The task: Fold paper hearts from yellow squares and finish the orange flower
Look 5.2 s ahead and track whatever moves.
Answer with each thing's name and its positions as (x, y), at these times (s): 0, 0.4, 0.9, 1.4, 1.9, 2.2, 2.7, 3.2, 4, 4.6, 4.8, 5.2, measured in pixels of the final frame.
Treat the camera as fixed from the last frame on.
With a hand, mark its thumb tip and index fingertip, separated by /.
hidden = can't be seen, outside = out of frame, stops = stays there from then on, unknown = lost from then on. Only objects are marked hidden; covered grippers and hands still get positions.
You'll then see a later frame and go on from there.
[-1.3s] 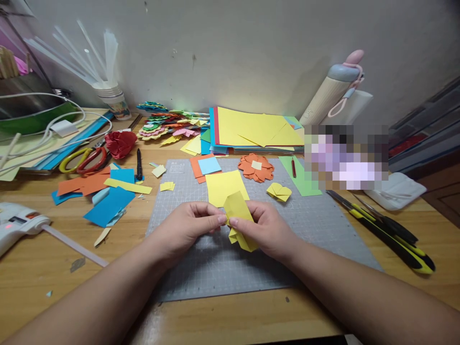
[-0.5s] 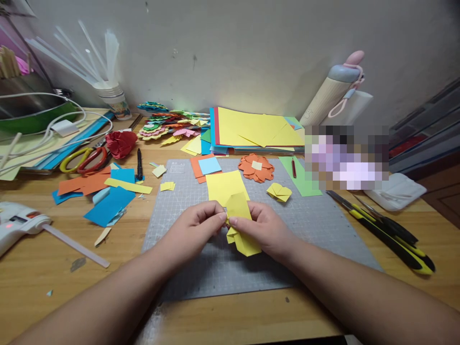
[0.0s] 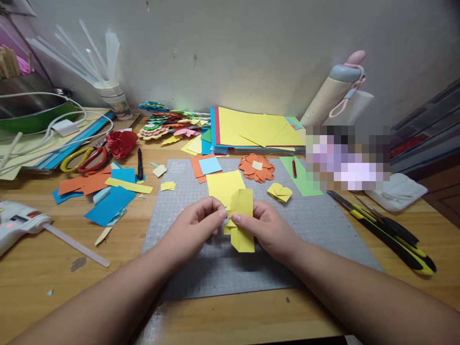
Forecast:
partly folded yellow paper: (241, 220) (245, 212) (245, 215) (246, 216) (245, 217) (244, 221) (241, 219) (240, 220) (237, 223) (236, 224) (239, 218) (238, 217)
left hand: (229, 214)/(222, 225) (231, 213)/(228, 219) (231, 216)/(227, 220) (232, 217)/(229, 225) (232, 216)/(223, 227) (231, 220)/(223, 232) (231, 220)/(223, 234) (229, 226)/(224, 236) (221, 232)/(214, 242) (223, 230)/(218, 236) (225, 224)/(221, 230) (224, 225)/(220, 230)
right hand: (232, 218)/(226, 221) (233, 212)/(226, 214) (233, 214)/(225, 214) (234, 214)/(227, 211) (233, 215)/(230, 218) (231, 220)/(227, 217) (230, 222)/(227, 225) (228, 226)/(229, 228) (229, 232)/(233, 241) (228, 232)/(234, 242) (228, 223)/(230, 229) (227, 222)/(229, 227)

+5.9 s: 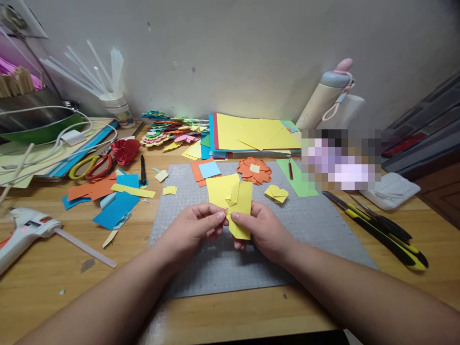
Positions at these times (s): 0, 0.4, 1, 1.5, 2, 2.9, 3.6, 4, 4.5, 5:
partly folded yellow paper: (240, 211) (240, 214) (240, 216) (240, 216) (240, 220) (240, 231) (239, 235) (238, 235) (239, 227) (240, 226)
left hand: (228, 214)/(225, 224) (229, 217)/(224, 226) (231, 216)/(224, 227) (229, 215)/(222, 233) (230, 220)/(222, 237) (229, 220)/(221, 229) (225, 228)/(222, 233) (224, 227)/(220, 233) (228, 215)/(223, 225) (228, 215)/(224, 225)
right hand: (229, 214)/(228, 220) (228, 221)/(227, 223) (230, 223)/(226, 226) (230, 221)/(229, 229) (230, 225)/(227, 234) (227, 223)/(231, 235) (228, 228)/(236, 238) (227, 227)/(236, 239) (228, 220)/(223, 226) (231, 218)/(223, 224)

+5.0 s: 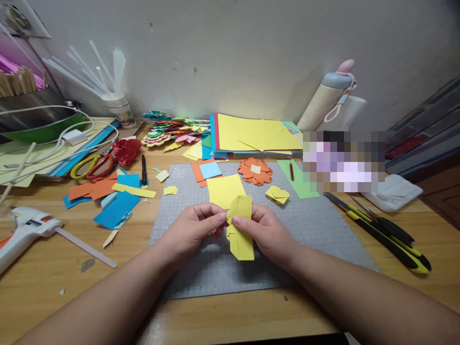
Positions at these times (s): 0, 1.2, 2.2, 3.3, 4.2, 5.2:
partly folded yellow paper: (241, 227) (240, 229) (238, 234) (232, 218) (233, 221) (233, 225)
left hand: (229, 216)/(225, 226) (227, 217)/(219, 233) (225, 218)/(215, 234) (217, 217)/(219, 219) (223, 208)/(226, 218) (230, 214)/(223, 221)
right hand: (232, 219)/(224, 225) (231, 221)/(227, 226) (229, 225)/(226, 230) (230, 215)/(231, 212) (231, 213)/(234, 216) (229, 218)/(233, 222)

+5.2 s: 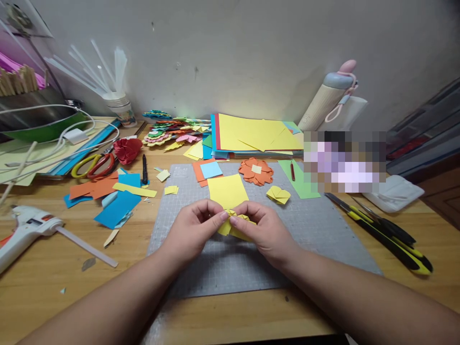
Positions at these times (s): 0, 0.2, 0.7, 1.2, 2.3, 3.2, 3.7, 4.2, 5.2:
partly folded yellow paper: (234, 225) (233, 233) (234, 237) (231, 232) (221, 219) (224, 226) (223, 221) (229, 246) (239, 247)
left hand: (232, 214)/(224, 221) (233, 217)/(223, 224) (233, 220)/(229, 221) (233, 216)/(225, 225) (231, 216)/(227, 220) (231, 225)/(225, 228) (229, 214)/(220, 218) (230, 225)/(227, 230) (222, 231)/(221, 238)
right hand: (230, 218)/(234, 222) (228, 223)/(233, 227) (233, 216)/(238, 227) (234, 212)/(238, 221) (230, 215)/(237, 225) (236, 217)/(237, 230) (231, 218)/(235, 224) (230, 227)/(237, 233) (237, 228)/(241, 236)

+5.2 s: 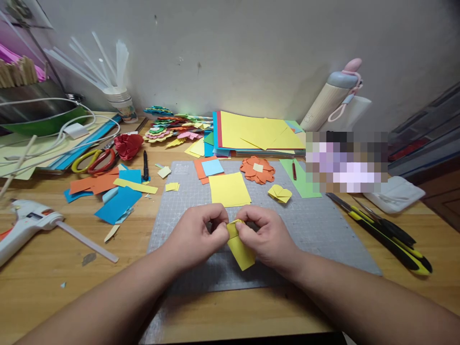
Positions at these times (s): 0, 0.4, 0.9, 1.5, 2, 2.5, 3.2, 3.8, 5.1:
partly folded yellow paper: (240, 244) (240, 226) (234, 232) (236, 222) (240, 208) (238, 214) (236, 223) (229, 204) (232, 223)
left hand: (223, 228)/(222, 235) (225, 217)/(227, 220) (230, 215)/(225, 222) (231, 213)/(227, 220) (231, 212)/(226, 217) (234, 216)/(228, 228) (234, 216)/(229, 219) (223, 206)/(220, 207) (226, 228)/(228, 231)
right hand: (239, 225)/(242, 233) (242, 206)/(248, 215) (230, 222)/(237, 226) (231, 220)/(232, 222) (236, 210)/(235, 212) (235, 212)/(234, 217) (232, 214)/(236, 221) (231, 215)/(234, 217) (231, 229)/(244, 239)

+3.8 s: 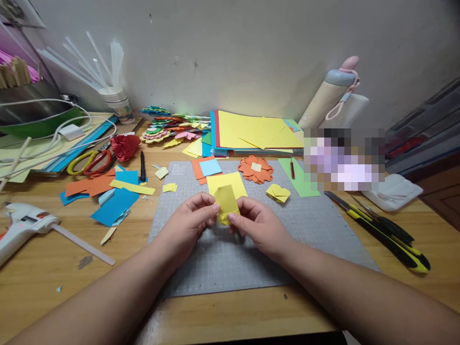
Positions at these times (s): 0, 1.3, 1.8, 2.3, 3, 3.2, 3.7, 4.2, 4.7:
partly folded yellow paper: (226, 204) (229, 223) (239, 205) (237, 210) (235, 215) (235, 216) stops
left hand: (221, 207)/(217, 208) (224, 229)/(226, 231) (229, 212)/(229, 224) (230, 218)/(220, 226) (228, 212)/(224, 223) (228, 211)/(222, 225) (226, 212)/(220, 227) (229, 215)/(222, 226) (226, 222)/(230, 215)
right hand: (228, 216)/(231, 217) (228, 230)/(241, 240) (235, 212)/(233, 219) (232, 223)/(229, 224) (230, 222)/(229, 228) (230, 222)/(228, 229) (229, 224)/(229, 236) (229, 226)/(236, 239) (237, 221)/(245, 236)

